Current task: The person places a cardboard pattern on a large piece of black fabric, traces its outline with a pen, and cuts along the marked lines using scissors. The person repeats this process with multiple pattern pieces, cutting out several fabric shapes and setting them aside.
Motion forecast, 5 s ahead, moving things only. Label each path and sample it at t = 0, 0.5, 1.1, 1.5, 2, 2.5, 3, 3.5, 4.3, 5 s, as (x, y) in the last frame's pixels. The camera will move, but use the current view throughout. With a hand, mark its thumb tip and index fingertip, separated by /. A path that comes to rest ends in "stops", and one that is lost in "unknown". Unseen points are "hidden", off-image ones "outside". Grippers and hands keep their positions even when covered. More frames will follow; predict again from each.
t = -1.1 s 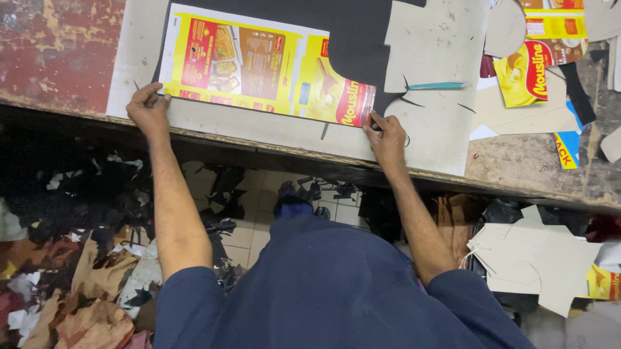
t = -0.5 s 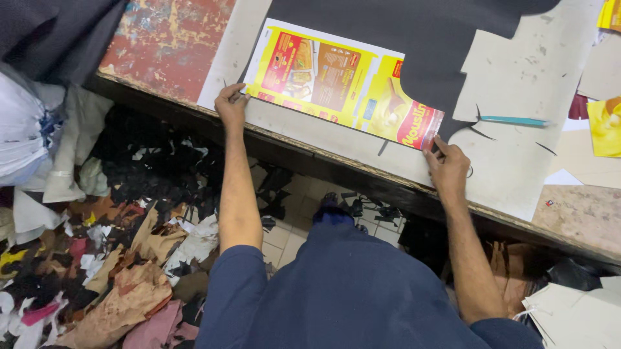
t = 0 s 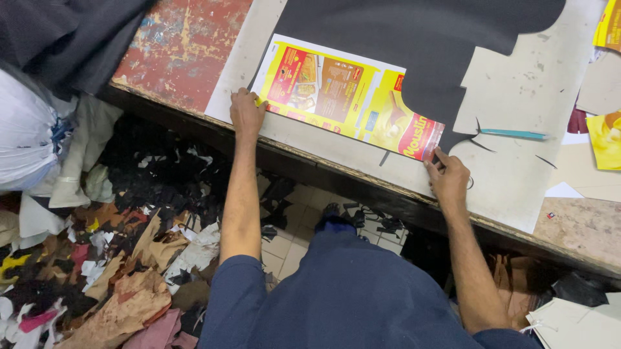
teal-handled cutting knife: (511, 134) (511, 134) (512, 135) (512, 145) (474, 109) (294, 40) (298, 39) (400, 73) (416, 84) (410, 116)
left hand: (270, 102)/(257, 96) (313, 111)/(285, 66) (313, 113)/(290, 66) (314, 112)/(290, 67) (317, 115)/(292, 75) (321, 102)/(292, 54) (320, 101)/(286, 51) (313, 106)/(281, 52) stops
right hand: (426, 163)/(436, 148) (425, 163)/(439, 148) (508, 141)/(508, 122) (516, 144)/(518, 137) (469, 110)/(470, 95) (293, 40)/(286, 29) (281, 36)/(278, 30) (379, 74)/(375, 60) (413, 82)/(413, 80) (406, 116)/(409, 110)

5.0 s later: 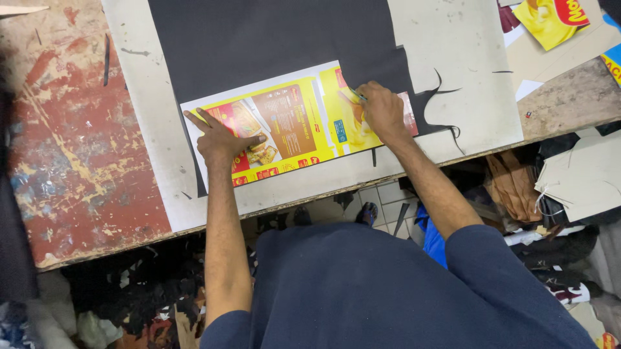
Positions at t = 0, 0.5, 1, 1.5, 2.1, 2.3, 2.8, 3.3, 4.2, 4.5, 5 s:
teal-handled cutting knife: (363, 97) (389, 95) (417, 85) (470, 77) (414, 99) (418, 131) (460, 132) (271, 199) (223, 151) (268, 149) (349, 145)
small black fabric offcut: hidden hidden hidden (438, 107) (438, 107) (438, 107) (437, 134) hidden hidden hidden hidden
left hand: (264, 142)/(195, 112) (262, 139)/(190, 108) (265, 138)/(189, 104) (265, 137)/(190, 103) (262, 138)/(191, 107) (261, 137)/(192, 106) (262, 137)/(190, 105) (271, 135)/(211, 96) (246, 121)/(227, 102) (248, 113)/(232, 94) (243, 121)/(236, 107)
right hand: (359, 100)/(359, 93) (379, 99)/(372, 96) (396, 91)/(392, 89) (458, 77)/(449, 73) (402, 99)/(407, 89) (412, 130)/(411, 125) (442, 140)/(440, 138) (273, 206)/(271, 192) (219, 156)/(218, 144) (247, 221)/(242, 205) (334, 149)/(350, 135)

